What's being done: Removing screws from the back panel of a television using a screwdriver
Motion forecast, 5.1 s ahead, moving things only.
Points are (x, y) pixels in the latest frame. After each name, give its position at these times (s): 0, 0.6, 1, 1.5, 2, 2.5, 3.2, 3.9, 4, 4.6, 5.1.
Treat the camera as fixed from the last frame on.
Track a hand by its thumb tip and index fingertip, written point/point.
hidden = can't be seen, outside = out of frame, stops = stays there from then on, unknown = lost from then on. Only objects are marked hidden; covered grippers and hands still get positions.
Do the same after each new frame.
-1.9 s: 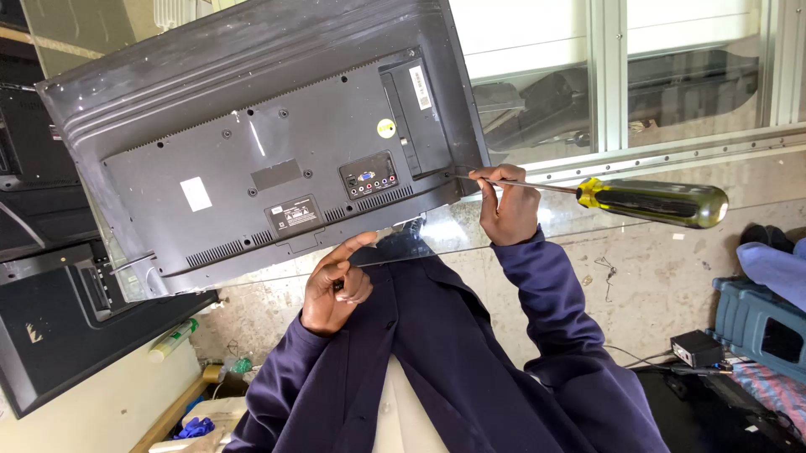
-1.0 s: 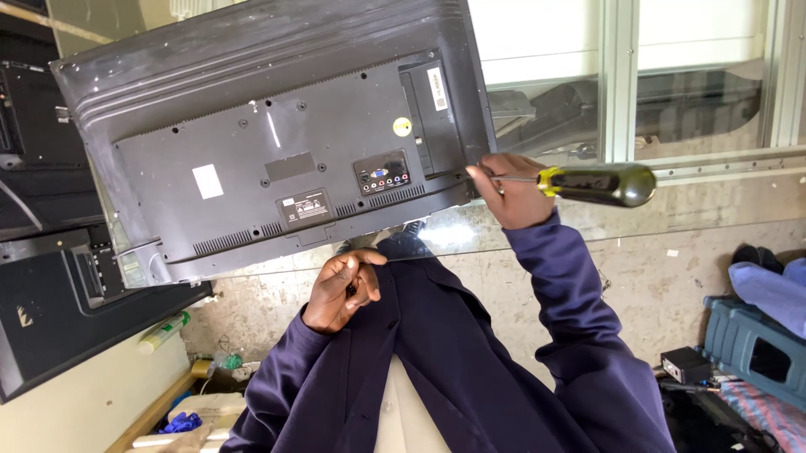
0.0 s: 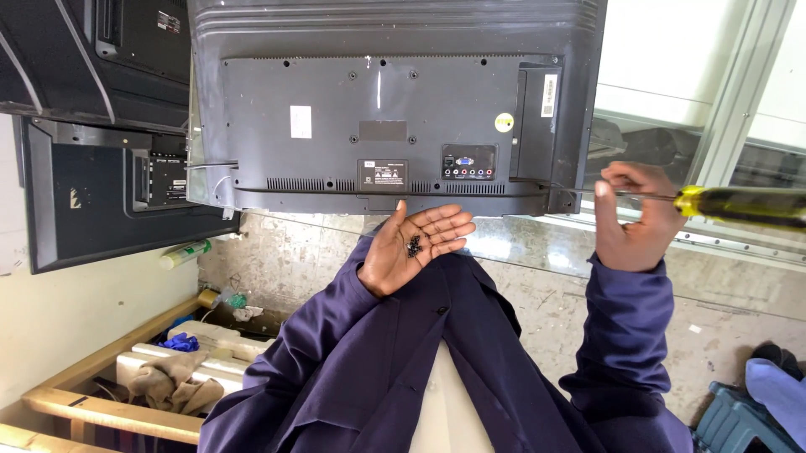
long screwdriver with yellow and black handle: (685, 200) (677, 234) (679, 259) (681, 250) (680, 251) (710, 191) (599, 312) (604, 294) (608, 293) (639, 288) (671, 236)
handful of small black screws: (413, 245) (395, 249) (375, 264) (361, 273) (361, 276) hidden hidden hidden hidden hidden hidden
left hand: (401, 202)/(458, 208) (396, 221)/(431, 215) (382, 254)/(403, 224) (371, 251)/(391, 227) (369, 268)/(386, 233) (363, 273)/(382, 218) (373, 260)/(399, 197) (373, 231)/(382, 225) (380, 232)/(383, 227) (386, 230)/(395, 226) (377, 214)/(395, 201)
right hand: (602, 177)/(612, 171) (680, 246)/(705, 220) (786, 345)/(747, 279) (801, 332)/(782, 275) (784, 324)/(761, 267) (646, 180)/(622, 187) (577, 310)/(602, 315) (568, 281)/(592, 287) (567, 280)/(591, 285) (566, 271)/(589, 273) (586, 215)/(613, 214)

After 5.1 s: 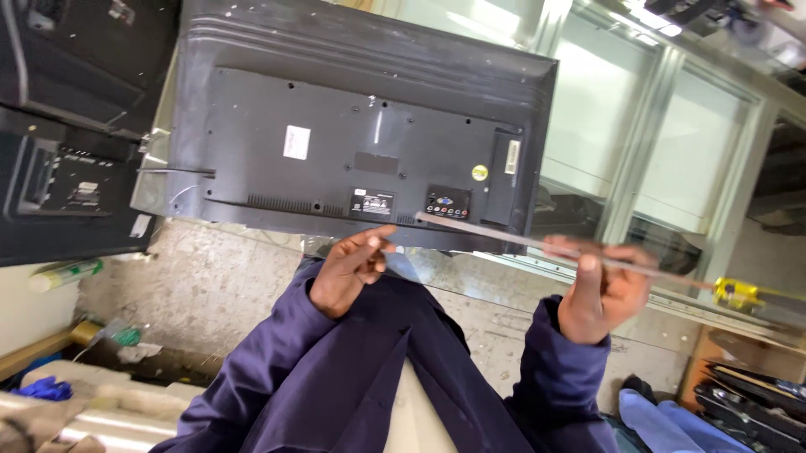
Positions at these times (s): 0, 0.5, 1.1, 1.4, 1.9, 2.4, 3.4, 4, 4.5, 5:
long screwdriver with yellow and black handle: (649, 271) (651, 193) (647, 184) (619, 160) (610, 144) (619, 133) (632, 164) (615, 148) (607, 278) (611, 282)
left hand: (377, 240)/(392, 230) (350, 239)/(352, 260) (352, 240)/(353, 259) (353, 239)/(355, 258) (349, 239)/(350, 259) (351, 238)/(352, 260) (353, 240)/(353, 262) (346, 225)/(388, 207) (360, 223)/(411, 207) (390, 243)/(402, 243)
right hand: (587, 252)/(602, 253) (585, 179)/(596, 187) (577, 175)/(587, 179) (552, 161)/(554, 163) (553, 148)/(544, 149) (590, 147)/(605, 122) (703, 142)/(689, 136) (552, 155)/(553, 161) (547, 267)/(569, 272) (555, 270)/(576, 275)

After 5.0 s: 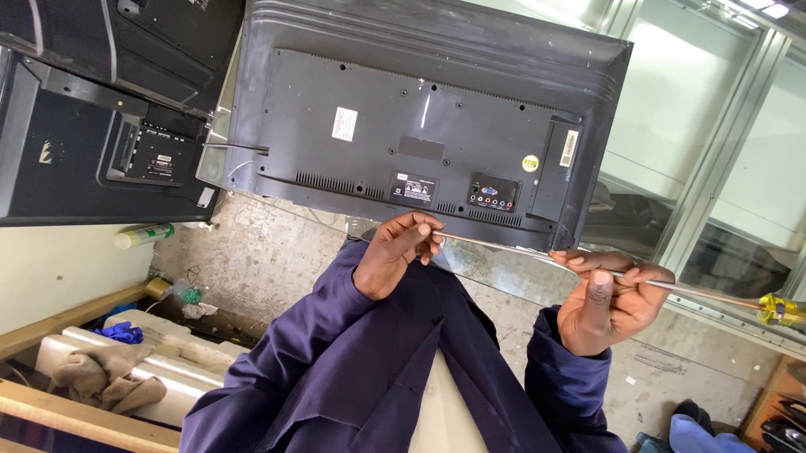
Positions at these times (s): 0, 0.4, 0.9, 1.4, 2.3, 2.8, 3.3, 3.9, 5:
long screwdriver with yellow and black handle: (667, 287) (677, 298) (687, 308) (675, 327) (645, 292) (583, 267) (535, 267) (533, 260) (514, 256)
left hand: (426, 226)/(439, 228) (432, 236)/(438, 234) (438, 245)/(441, 241) (439, 250)/(442, 246) (449, 215)/(424, 234) (444, 206)/(420, 227) (444, 204)/(423, 226) (470, 217)/(474, 215) (410, 225)/(417, 230)
right hand: (602, 268)/(626, 276) (606, 278)/(630, 286) (613, 288)/(636, 298) (591, 296)/(606, 304) (543, 232)/(560, 240) (508, 217)/(515, 224) (484, 215)/(493, 228) (478, 223)/(476, 212) (594, 295)/(551, 288)

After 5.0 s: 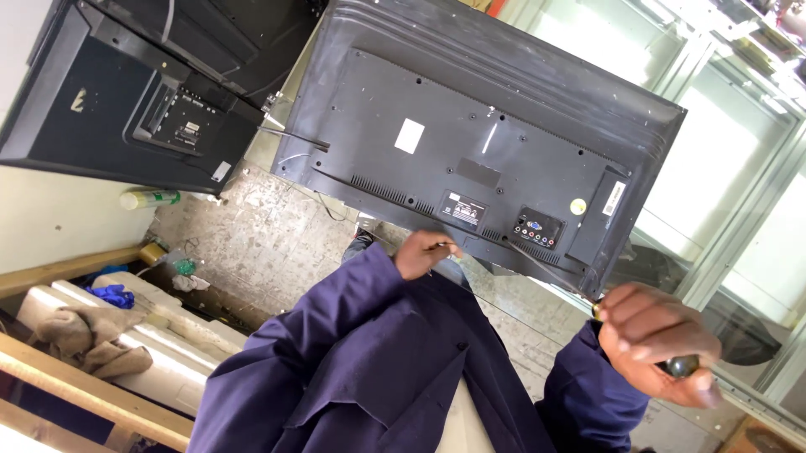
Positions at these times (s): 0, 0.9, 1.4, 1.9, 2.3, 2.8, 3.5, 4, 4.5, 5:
long screwdriver with yellow and black handle: (602, 311) (593, 294) (589, 292) (596, 299) (594, 296) (592, 291) (606, 289) (618, 278) (701, 398) (713, 397)
handful of small black screws: hidden hidden hidden hidden hidden hidden hidden (452, 237) (474, 257) (483, 266)
left hand: (456, 248)/(462, 253) (379, 184)/(396, 146) (379, 187)/(400, 148) (382, 174)/(402, 134) (390, 167)/(408, 130) (404, 175)/(431, 140) (433, 215)/(439, 219) (446, 197)/(498, 200) (489, 255)/(520, 214) (498, 262)/(527, 223)
right hand: (687, 366)/(640, 351) (671, 354)/(674, 315) (673, 362)/(648, 323) (677, 372)/(666, 327) (675, 367)/(662, 324) (662, 356)/(656, 320) (665, 337)/(661, 317) (564, 253)/(552, 250) (659, 368)/(682, 384) (667, 366)/(687, 379)

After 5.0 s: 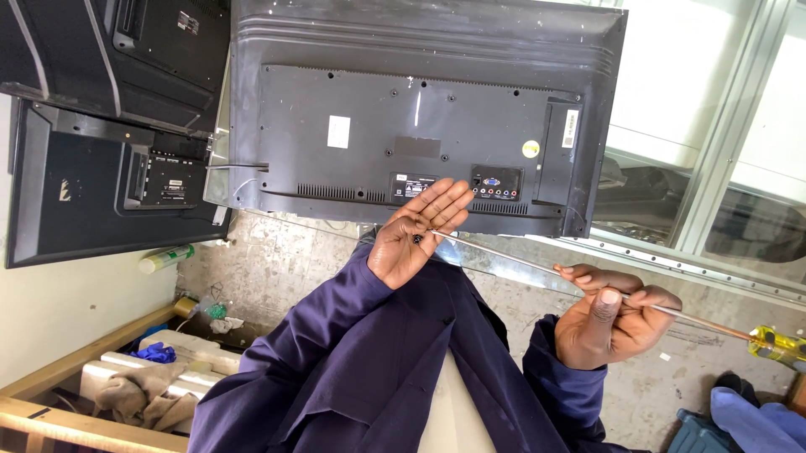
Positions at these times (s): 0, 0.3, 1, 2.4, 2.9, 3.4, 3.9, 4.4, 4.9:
long screwdriver with yellow and black handle: (661, 310) (676, 317) (724, 359) (798, 377) (721, 301) (698, 286) (677, 291) (667, 282) (677, 270)
left hand: (429, 229)/(450, 183) (435, 229)/(454, 220) (456, 242)/(463, 239) (477, 235)/(482, 232) (504, 233)/(483, 242) (511, 232)/(488, 241) stops
right hand: (608, 289)/(635, 298) (625, 297)/(648, 305) (631, 314)/(641, 324) (712, 303)/(713, 305) (667, 260)/(676, 269) (652, 251)/(656, 254) (644, 243)/(654, 272) (631, 248)/(645, 256) (650, 243)/(659, 247)

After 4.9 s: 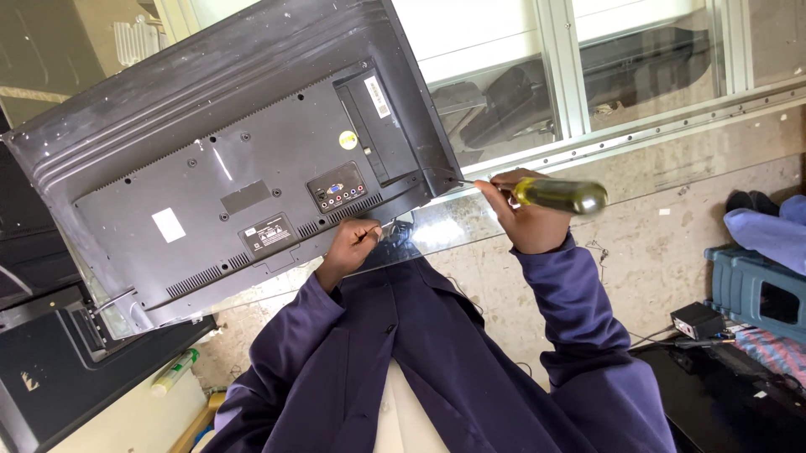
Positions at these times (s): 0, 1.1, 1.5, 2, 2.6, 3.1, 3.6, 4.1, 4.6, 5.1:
long screwdriver with yellow and black handle: (520, 191) (511, 199) (519, 206) (509, 217) (560, 146) (474, 280) (382, 324) (330, 373) (331, 369) (400, 263)
handful of small black screws: hidden hidden hidden hidden (300, 257) (273, 279) hidden hidden hidden hidden
left hand: (381, 225)/(365, 246) (380, 222)/(365, 245) (382, 222)/(363, 239) (349, 218)/(343, 230) (273, 237)/(309, 191) (284, 268)/(284, 212) (229, 269)/(238, 252) (194, 289)/(205, 282) (196, 295)/(211, 287) (252, 245)/(270, 234)
right hand: (483, 180)/(495, 177) (508, 232)/(536, 164) (557, 227)/(565, 193) (559, 225)/(567, 198) (483, 167)/(480, 172) (417, 274)/(441, 268) (336, 306)/(356, 301) (290, 345)/(309, 344) (284, 338)/(309, 337) (343, 248)/(365, 243)

